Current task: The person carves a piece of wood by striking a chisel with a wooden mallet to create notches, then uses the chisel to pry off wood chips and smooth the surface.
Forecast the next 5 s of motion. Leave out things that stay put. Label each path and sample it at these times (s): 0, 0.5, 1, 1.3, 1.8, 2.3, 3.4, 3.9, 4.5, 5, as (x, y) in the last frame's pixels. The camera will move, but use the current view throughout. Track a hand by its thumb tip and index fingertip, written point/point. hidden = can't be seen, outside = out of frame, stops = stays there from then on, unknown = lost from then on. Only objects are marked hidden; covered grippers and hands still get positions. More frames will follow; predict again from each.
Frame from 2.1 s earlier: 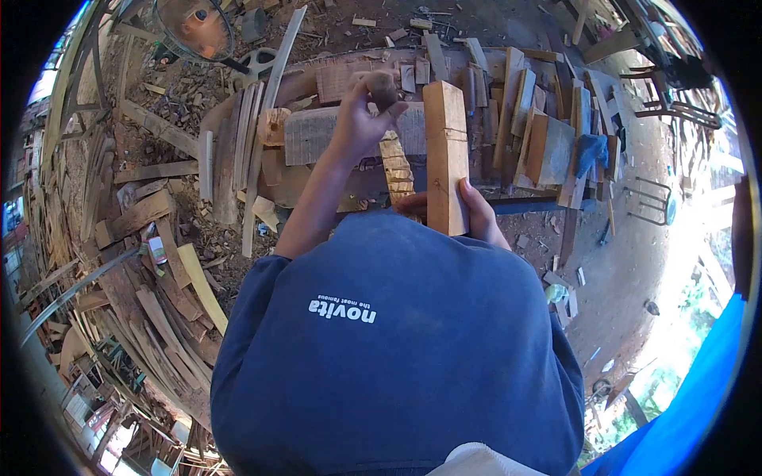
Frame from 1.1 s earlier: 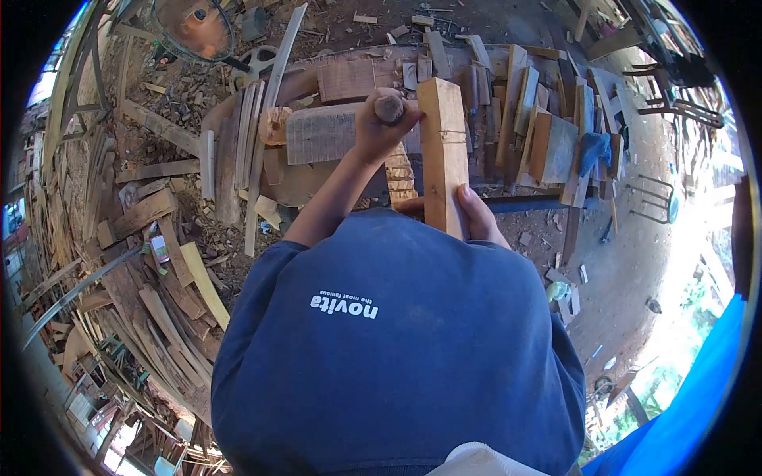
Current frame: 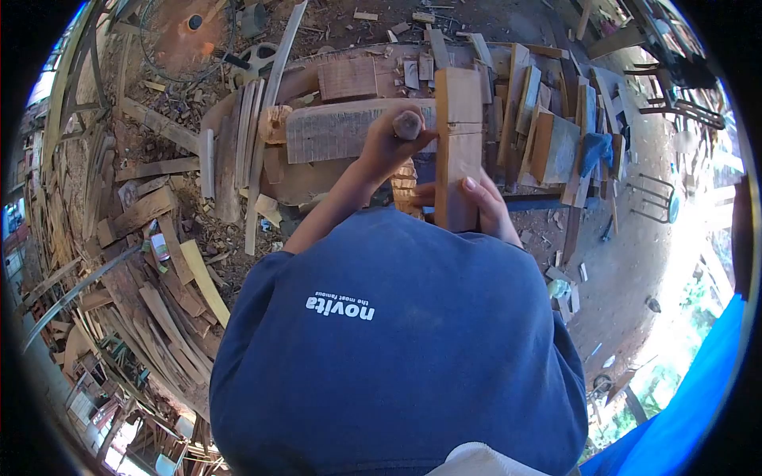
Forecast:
rectangular wooden block mallet: (458, 148) (443, 121) (445, 139) (463, 136) (509, 120) (602, 142) (513, 152) (501, 160) (426, 145) (431, 154)
chisel with dark wooden handle: (406, 127) (421, 137) (420, 143) (430, 156) (440, 161) (427, 163) (348, 113) (329, 110) (321, 137) (328, 143)
curved notched piece of wood: (405, 184) (405, 191) (396, 187) (394, 188) (394, 186) (386, 182) (376, 189) (373, 177) (384, 173) (388, 184)
left hand: (436, 139)/(420, 124) (443, 148)/(440, 133) (443, 153)/(438, 141) (441, 173)/(442, 154) (443, 181)/(452, 158) (436, 181)/(439, 167) (382, 105)/(373, 113) (355, 99)/(347, 110) (344, 120)/(337, 131) (354, 129)/(348, 139)
right hand: (467, 176)/(448, 160) (471, 174)/(491, 140) (474, 198)/(498, 170) (469, 197)/(495, 165) (512, 187)/(532, 165) (531, 200)/(541, 166) (494, 201)/(509, 175) (492, 193)/(496, 175) (437, 167)/(411, 162) (447, 178)/(419, 168)

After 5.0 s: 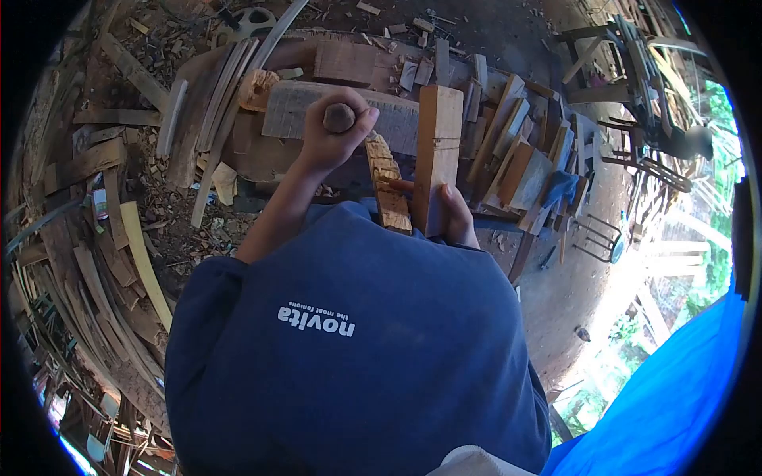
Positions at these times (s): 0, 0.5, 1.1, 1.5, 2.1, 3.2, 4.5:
chisel with dark wooden handle: (339, 119) (374, 131) (383, 138) (369, 118) (376, 109) (382, 147) (372, 131)
curved notched piece of wood: (386, 178) (392, 186) (398, 184) (394, 179) (392, 176) (386, 186) (397, 190)
left hand: (373, 112)/(363, 121) (402, 136)/(390, 140) (410, 144)/(404, 147) (397, 126)/(389, 129) (402, 118)/(393, 121) (401, 159)/(394, 154) (395, 145)/(389, 143)
right hand: (452, 185)/(417, 169) (450, 185)/(418, 170) (447, 178)/(420, 163) (450, 178)/(422, 165) (459, 179)/(431, 167) (452, 181)/(426, 167) (446, 193)/(449, 166)

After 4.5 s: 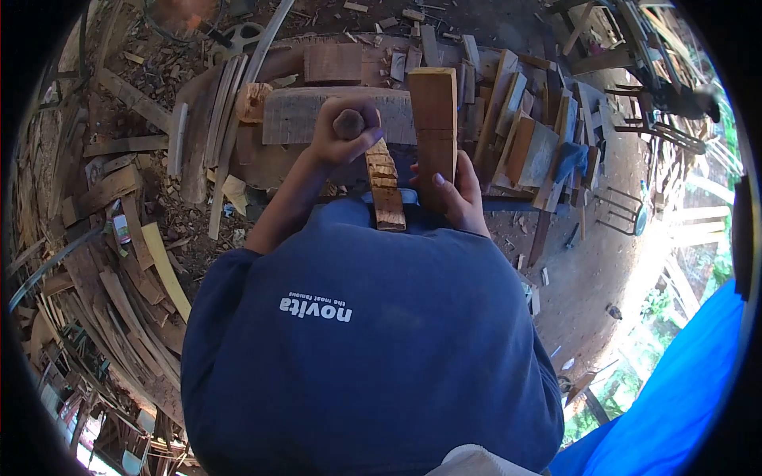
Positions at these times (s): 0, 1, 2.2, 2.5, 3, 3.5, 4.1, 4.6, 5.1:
rectangular wooden block mallet: (436, 138) hidden (428, 136) (429, 137) (423, 138) (465, 135) (445, 124) (420, 135) (431, 131)
chisel with dark wooden handle: (349, 125) (351, 129) (356, 138) (357, 144) (359, 145) (362, 114) (367, 108) (355, 125) (362, 120)
curved notched piece of wood: (382, 178) (385, 175) (383, 180) (380, 186) (374, 187) (374, 155) (364, 148) (356, 165) (360, 157)
left hand: (373, 135)/(367, 134) (374, 137)/(367, 137) (378, 142)/(370, 142) (379, 150)/(370, 146) (382, 150)/(375, 148) (387, 123)/(375, 124) (366, 123)/(381, 117) (344, 169)/(373, 126) (330, 193)/(381, 108)

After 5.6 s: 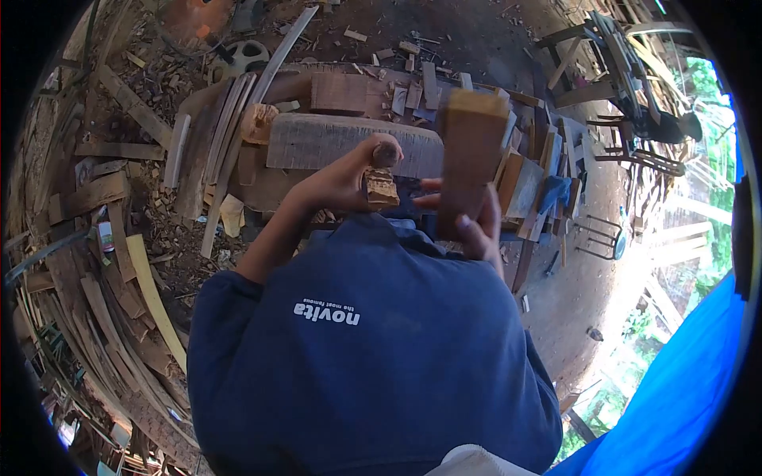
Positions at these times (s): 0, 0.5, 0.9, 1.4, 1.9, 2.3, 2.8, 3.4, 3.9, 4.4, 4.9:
rectangular wooden block mallet: (470, 161) (417, 142) (408, 136) (424, 142) (517, 91) (419, 144) (476, 106) (467, 128) (410, 181) (473, 202) (505, 203)
chisel with dark wooden handle: (383, 156) (385, 153) (390, 156) (395, 162) (392, 161) (397, 165) (386, 166) (385, 163) (401, 187) (416, 209) (430, 208)
curved notched piece of wood: (380, 188) (383, 183) (386, 190) (397, 196) (389, 198) (389, 202) (378, 205) (376, 203) (382, 220) (393, 230) (406, 225)
left hand: (387, 205)/(399, 154) (387, 199)/(401, 130) (390, 205)/(404, 146) (394, 208)/(411, 145) (382, 213)/(404, 149) (391, 219)/(407, 149) (381, 218)/(391, 150) (389, 218)/(391, 150) (396, 244)/(404, 177) (407, 240)/(418, 203) (417, 241)/(434, 203)
right hand: (464, 215)/(456, 167) (446, 189)/(468, 156) (453, 178)/(460, 150) (458, 203)/(466, 169) (481, 193)/(508, 151) (446, 207)/(470, 173) (457, 200)/(479, 163) (448, 197)/(466, 176) (428, 228)/(446, 209) (456, 240)/(454, 220) (483, 239)/(484, 217)

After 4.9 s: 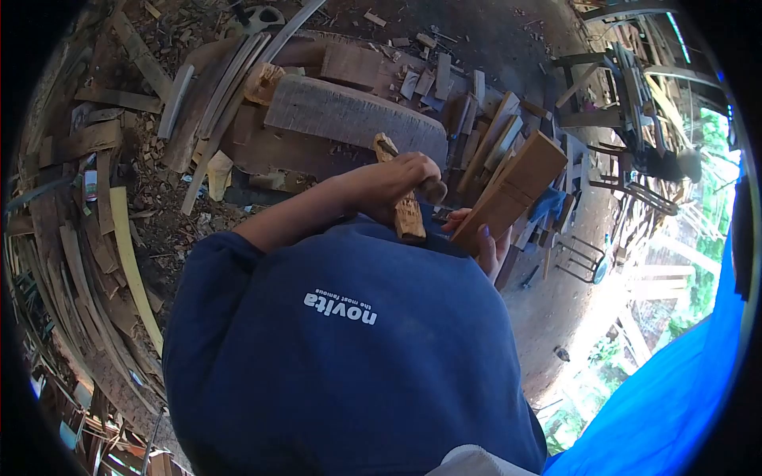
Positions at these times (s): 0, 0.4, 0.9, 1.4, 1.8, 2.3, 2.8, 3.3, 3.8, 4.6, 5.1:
rectangular wooden block mallet: (510, 193) (576, 164) (646, 122) (591, 88) (646, 143) (500, 142) (572, 150) (625, 246) (528, 235) (501, 203) (454, 155)
chisel with dark wooden handle: (430, 187) (422, 147) (415, 130) (404, 116) (417, 121) (415, 128) (414, 135) (417, 154) (384, 101) (438, 195) (434, 188)
curved notched piece of wood: (402, 200) (408, 180) (403, 165) (395, 154) (407, 159) (405, 159) (404, 168) (400, 188) (383, 141) (418, 194) (416, 192)
left hand: (411, 220)/(436, 181) (413, 198)/(430, 137) (411, 186)/(427, 121) (397, 173)/(416, 109) (405, 176)/(427, 115) (409, 175)/(426, 118) (410, 185)/(425, 126) (402, 205)/(426, 146) (396, 145)/(391, 99) (412, 214)/(447, 180) (430, 210)/(446, 183)
right hand: (483, 224)/(486, 204) (523, 209)/(535, 181) (588, 173)/(569, 127) (484, 147)/(490, 121) (501, 148)/(520, 121) (463, 173)/(482, 142) (476, 179)/(493, 150) (520, 193)/(538, 169) (484, 206)/(489, 197) (475, 225)/(464, 206) (431, 177)/(454, 166)

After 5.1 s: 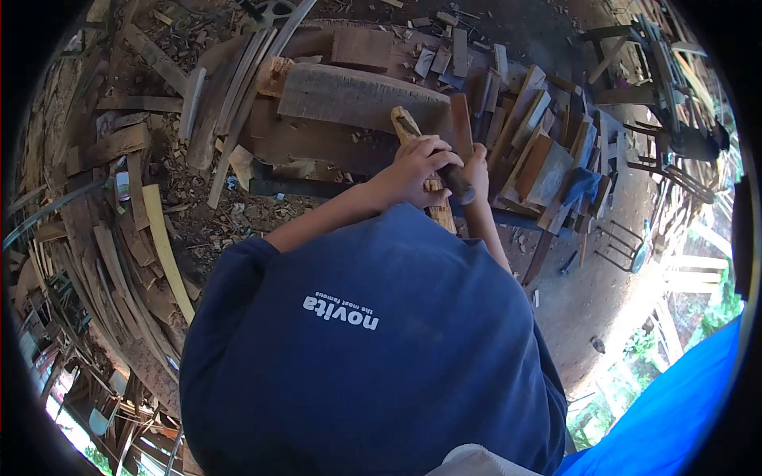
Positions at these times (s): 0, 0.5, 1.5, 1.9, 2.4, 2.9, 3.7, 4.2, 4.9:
rectangular wooden block mallet: (461, 133) (443, 119) stops
chisel with dark wooden handle: (445, 171) (454, 176) (451, 99) (422, 108) (411, 138) (390, 107) (351, 149) stops
curved notched piece of wood: (426, 176) (427, 169) (409, 111) (347, 118) (336, 140) (347, 174) (359, 194) (341, 184) (332, 177)
left hand: (444, 195)/(458, 165) (443, 194)/(464, 172) (413, 134)/(418, 134) (349, 135)/(352, 138) (318, 163)/(357, 155) (334, 216)/(353, 196) (339, 231)/(359, 215) (323, 216)/(345, 209) (318, 219)/(342, 216)
right hand: (451, 159)/(475, 146) (450, 153)/(459, 139) (454, 139)/(472, 113) (438, 147)/(450, 121) (411, 163)/(424, 146) (397, 130)/(409, 106) (444, 134)/(419, 132) (400, 155)/(409, 137) (456, 122)/(444, 119)

